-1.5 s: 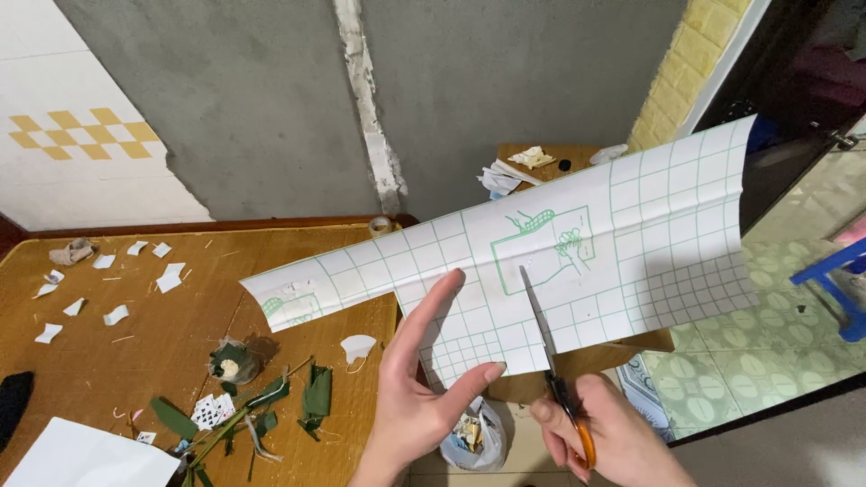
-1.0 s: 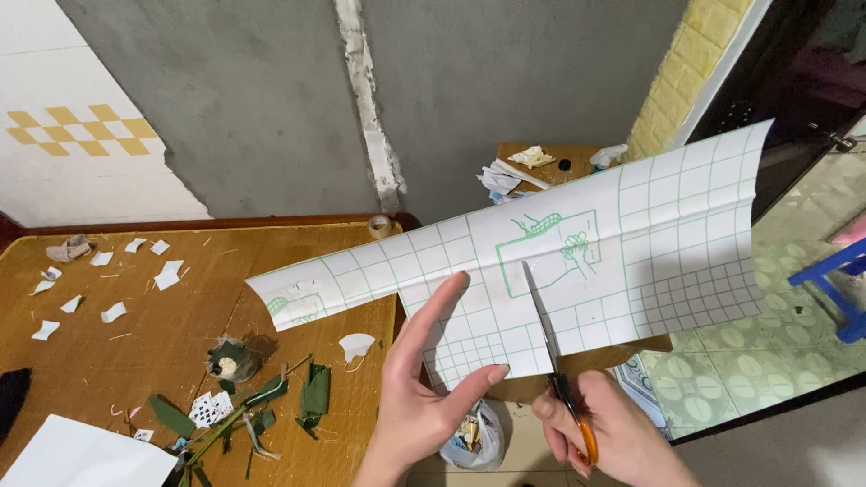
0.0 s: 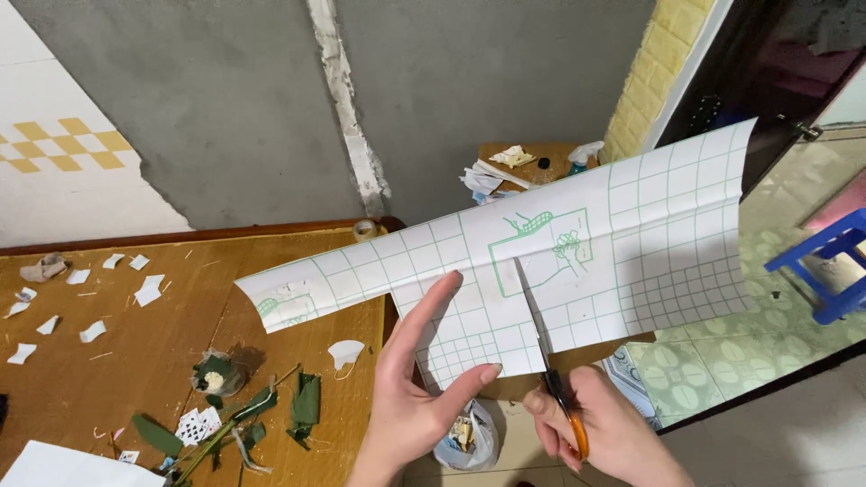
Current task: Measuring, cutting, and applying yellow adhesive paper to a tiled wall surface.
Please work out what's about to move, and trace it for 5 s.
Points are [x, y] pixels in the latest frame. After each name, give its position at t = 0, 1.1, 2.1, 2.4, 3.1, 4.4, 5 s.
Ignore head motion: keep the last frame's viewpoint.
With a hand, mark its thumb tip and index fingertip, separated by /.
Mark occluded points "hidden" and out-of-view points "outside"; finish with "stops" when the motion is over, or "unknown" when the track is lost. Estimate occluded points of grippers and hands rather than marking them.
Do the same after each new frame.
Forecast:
orange-handled scissors: [548, 368] [559, 367] [559, 364] [561, 376] [659, 310] [791, 165] [790, 228]
large grid-backed adhesive paper sheet: [539, 264] [556, 259] [551, 262] [545, 260] [527, 203] [530, 163] [515, 116]
left hand: [495, 366]/[452, 278] [510, 364]/[468, 271] [512, 367]/[469, 275] [508, 364]/[466, 272] [524, 342]/[449, 284] [504, 217]/[498, 195] [494, 183]/[482, 167]
right hand: [517, 391]/[556, 452] [528, 391]/[561, 445] [523, 388]/[559, 447] [520, 392]/[554, 448] [538, 293]/[554, 287] [628, 176]/[666, 207] [707, 229]/[677, 291]

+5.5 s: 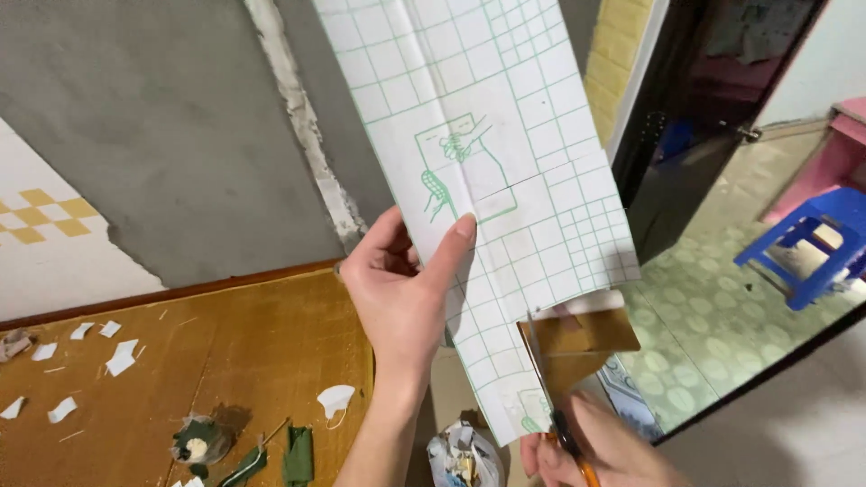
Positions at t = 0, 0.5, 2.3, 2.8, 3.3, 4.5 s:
large grid-backed adhesive paper sheet: [487, 169] [508, 193] [486, 203] [486, 201] [483, 203] [477, 201]
left hand: [467, 221]/[446, 245] [486, 245]/[472, 250] [472, 261]/[455, 240] [472, 264]/[452, 251] [467, 268]/[446, 255] [449, 255]/[441, 248]
right hand: [522, 443]/[530, 468] [544, 443]/[565, 477] [548, 478]/[543, 450] unknown

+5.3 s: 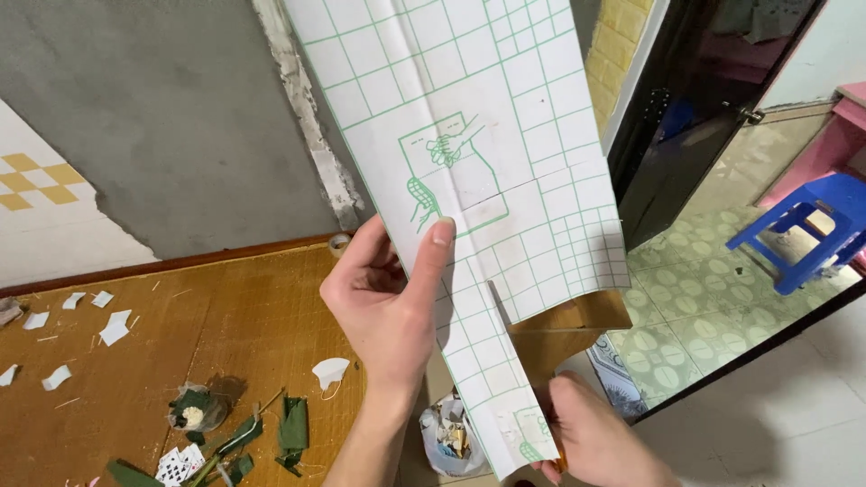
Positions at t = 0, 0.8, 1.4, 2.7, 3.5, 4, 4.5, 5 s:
large grid-backed adhesive paper sheet: [468, 162] [468, 166] [472, 172] [466, 172] [480, 173] [470, 178] [478, 185] [479, 185]
left hand: [443, 224]/[435, 232] [444, 237]/[435, 229] [448, 241]/[438, 225] [441, 247]/[423, 221] [454, 262]/[442, 237] [432, 256]/[443, 276] [420, 255]/[432, 297] [423, 253]/[424, 320]
right hand: [534, 438]/[540, 455] [520, 423]/[543, 410] [522, 421]/[524, 399] [508, 422]/[512, 404] [503, 416]/[529, 407] [506, 423]/[537, 411] [501, 425]/[526, 418] [501, 420]/[536, 414]

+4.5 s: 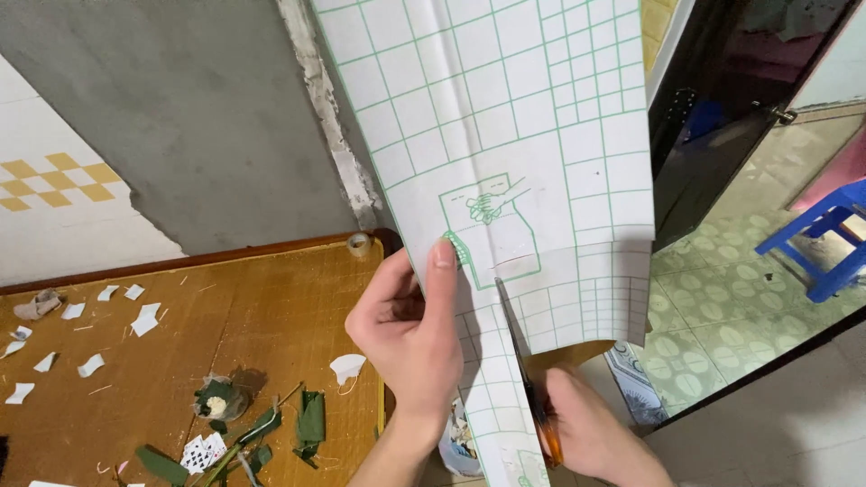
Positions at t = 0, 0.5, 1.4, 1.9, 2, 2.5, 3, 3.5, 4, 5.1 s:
orange-handled scissors: [525, 371] [528, 366] [533, 362] [541, 336] [544, 317] [540, 295] [522, 304] [517, 309] [515, 280] [619, 241]
large grid-backed adhesive paper sheet: [498, 183] [499, 182] [515, 179] [526, 168] [532, 178] [521, 234] [505, 264] [501, 264] stops
left hand: [441, 249]/[451, 290] [443, 247]/[444, 312] [463, 246]/[468, 301] [492, 206]/[483, 249] [502, 205]/[491, 242] [505, 248]/[502, 268] [489, 276]/[494, 288] [488, 277]/[491, 287] [488, 274]/[490, 274] [529, 246]/[516, 246]
right hand: [517, 423]/[543, 417] [518, 419]/[553, 414] [516, 405]/[551, 400] [520, 344]/[534, 343] [525, 332]/[538, 334] [528, 313]/[541, 328] [520, 329]/[533, 332] [516, 333]/[527, 339] [507, 297]/[526, 315] [583, 252]/[586, 257]

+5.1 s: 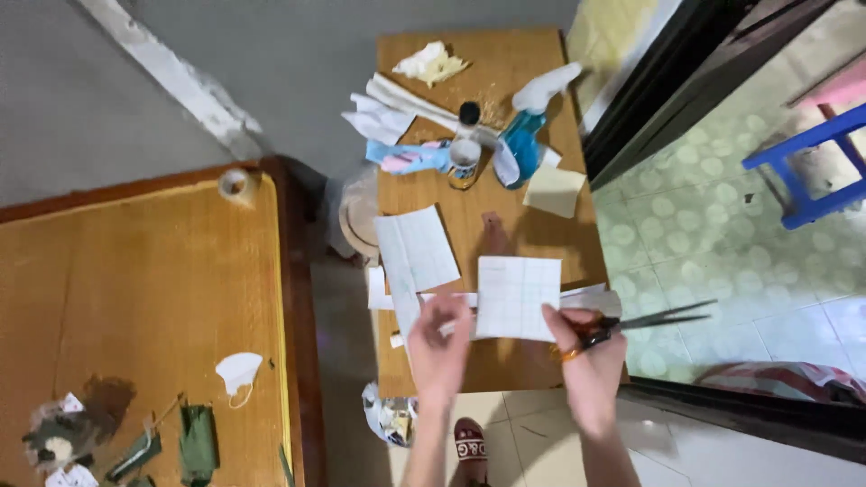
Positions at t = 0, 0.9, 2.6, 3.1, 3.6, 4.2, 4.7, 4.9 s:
orange-handled scissors: [616, 327] outside hidden [494, 346] [472, 300] stops
small square of yellow adhesive paper: [518, 298] outside hidden hidden hidden outside outside outside
left hand: [455, 302]/[435, 287] outside unknown
right hand: [547, 310]/[552, 318] outside unknown

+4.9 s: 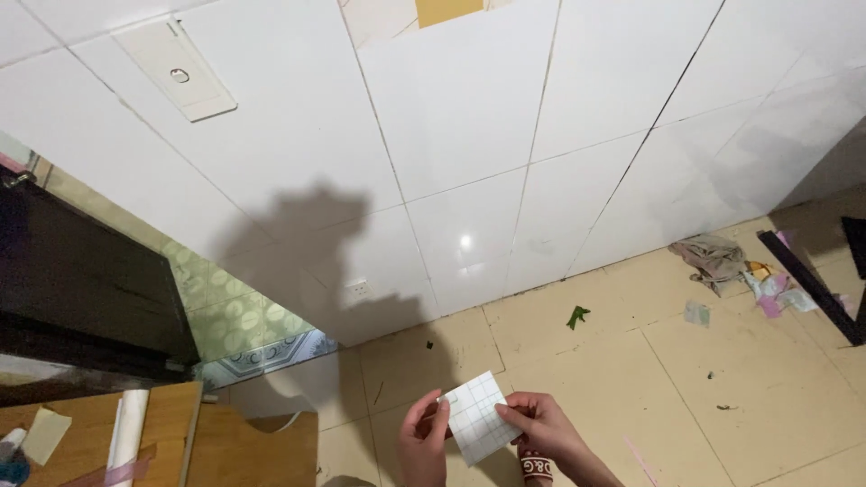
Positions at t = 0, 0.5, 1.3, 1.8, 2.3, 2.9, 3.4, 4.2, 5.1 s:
small square of yellow adhesive paper: [482, 417] [466, 416] [473, 400] [477, 397] [477, 399] [462, 383] [478, 395] [491, 393] [515, 467]
left hand: [445, 403]/[444, 391] [453, 416]/[437, 400] [485, 442]/[455, 398] [468, 425]/[458, 410] [470, 432]/[468, 422] [490, 434]/[493, 430] [460, 404]/[448, 385] [456, 387]/[440, 362] [517, 406]/[524, 407]
right hand: [498, 405]/[497, 416] [484, 405]/[480, 415] [487, 398]/[484, 406] [495, 395]/[492, 404] [495, 397]/[491, 405] [477, 403]/[467, 373] [500, 377]/[497, 358] [526, 374]/[530, 373] [543, 422]/[527, 418]

